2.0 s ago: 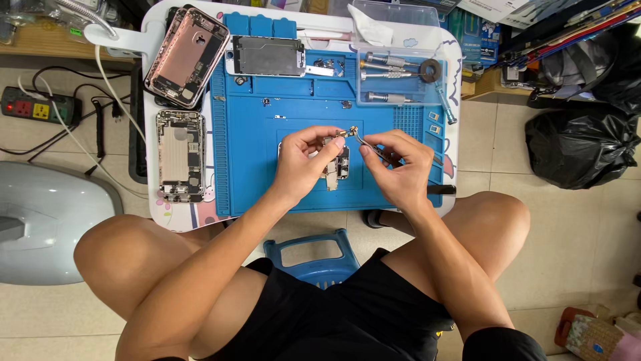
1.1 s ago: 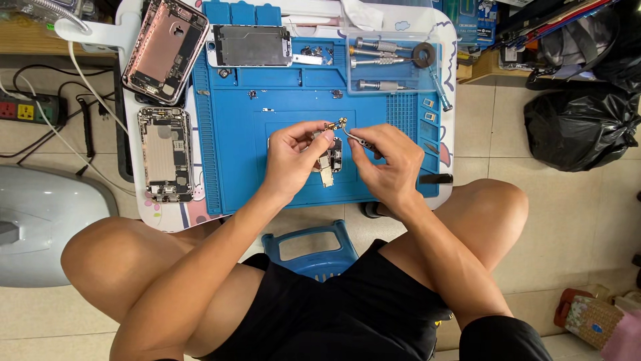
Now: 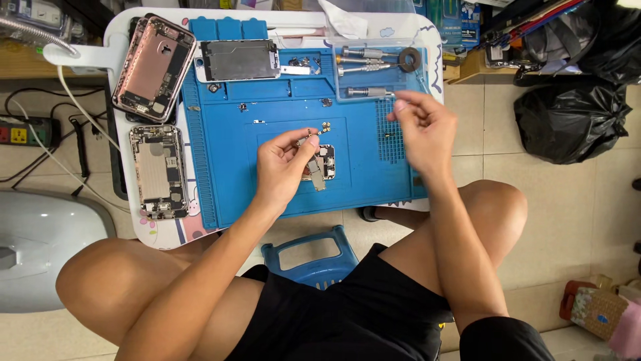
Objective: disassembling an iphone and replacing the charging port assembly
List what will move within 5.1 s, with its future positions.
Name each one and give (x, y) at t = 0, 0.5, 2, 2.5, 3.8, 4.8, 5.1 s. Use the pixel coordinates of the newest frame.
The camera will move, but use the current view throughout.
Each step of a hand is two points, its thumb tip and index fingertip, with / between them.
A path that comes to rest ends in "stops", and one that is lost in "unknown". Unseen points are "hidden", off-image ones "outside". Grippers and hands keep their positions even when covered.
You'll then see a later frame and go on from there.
phone logic board: (314, 163) (314, 161) (271, 133) (276, 131) (281, 138) (317, 155) (316, 155)
curved metal tweezers: (409, 105) (423, 136) (363, 138) (318, 138) (317, 137) (352, 149) (353, 149)
tiny metal bracket: (387, 135) (387, 135) (341, 133) (296, 132) (297, 132) hidden hidden
left hand: (317, 142)/(316, 129) (319, 137)/(317, 124) (269, 105)/(269, 92) (272, 98)/(274, 87) (276, 104)/(284, 98) (323, 141)/(320, 127) (324, 141)/(321, 127)
right hand: (399, 103)/(393, 93) (418, 138)/(411, 130) (350, 136)/(348, 133) (315, 130)/(304, 129) (308, 131)/(305, 125) (334, 140)/(332, 138) (334, 141)/(332, 137)

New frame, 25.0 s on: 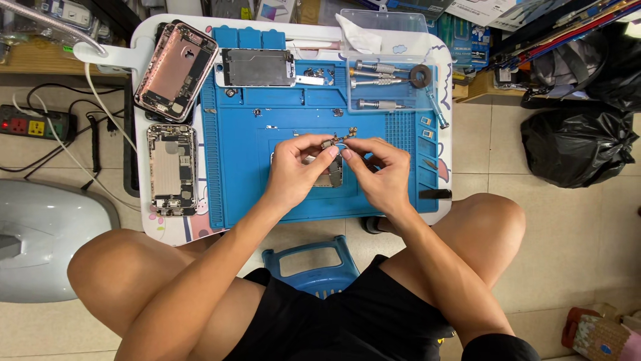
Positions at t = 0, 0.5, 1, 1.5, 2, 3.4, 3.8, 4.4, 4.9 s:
phone logic board: (333, 162) (333, 163) (331, 158) (332, 161) (331, 159) (324, 149) (323, 151) (343, 188) (364, 156)
curved metal tweezers: (368, 160) (368, 160) (371, 155) (368, 157) (371, 154) (373, 149) (386, 139) (384, 159) (391, 133)
left hand: (337, 151)/(337, 137) (337, 151)/(336, 137) (334, 143)/(334, 131) (333, 145)/(336, 135) (330, 141)/(332, 131) (321, 132)/(323, 120) (318, 131)/(320, 115) (348, 170)/(358, 151) (351, 172)/(353, 156)
right hand: (346, 149)/(344, 141) (348, 149)/(345, 143) (349, 147)/(349, 140) (348, 149)/(347, 142) (352, 148)/(351, 139) (350, 146)/(351, 136) (371, 135)/(366, 123) (356, 159)/(351, 164) (367, 129)/(364, 136)

